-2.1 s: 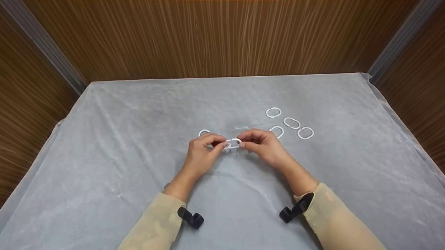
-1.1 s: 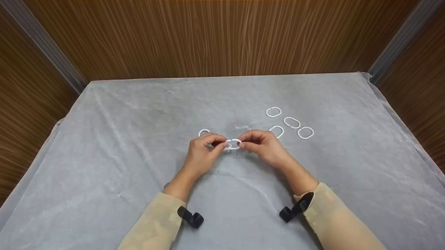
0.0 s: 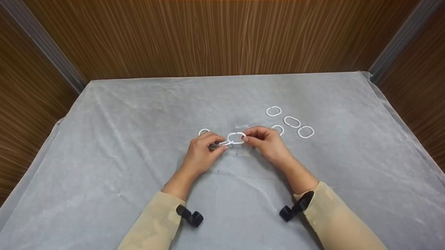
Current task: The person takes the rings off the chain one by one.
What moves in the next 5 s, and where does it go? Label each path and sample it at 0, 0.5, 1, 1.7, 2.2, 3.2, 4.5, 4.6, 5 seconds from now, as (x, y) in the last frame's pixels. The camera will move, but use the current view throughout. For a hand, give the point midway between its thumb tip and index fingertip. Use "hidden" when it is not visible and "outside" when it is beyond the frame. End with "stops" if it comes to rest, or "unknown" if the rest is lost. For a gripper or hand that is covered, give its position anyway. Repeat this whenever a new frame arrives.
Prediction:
white plastic ring: (236, 138) (237, 138) (237, 138) (237, 139) (236, 140) (236, 144) (236, 147) stops

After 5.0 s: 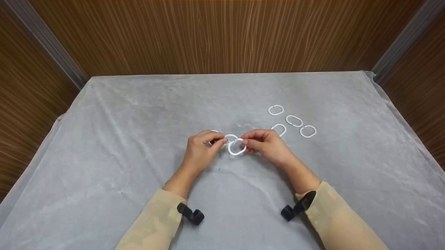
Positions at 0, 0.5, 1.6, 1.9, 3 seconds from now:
right hand: (245, 140) (245, 141) (245, 141) (246, 142) (252, 133)

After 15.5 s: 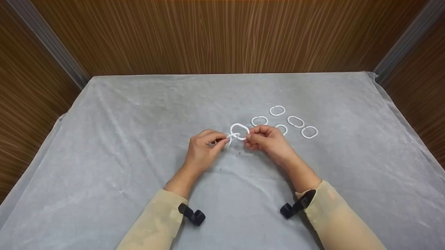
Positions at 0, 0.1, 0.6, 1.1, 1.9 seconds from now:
white plastic ring: (240, 132) (240, 132) (240, 131) (241, 131) (250, 124)
right hand: (251, 135) (251, 135) (251, 135) (252, 135) (261, 128)

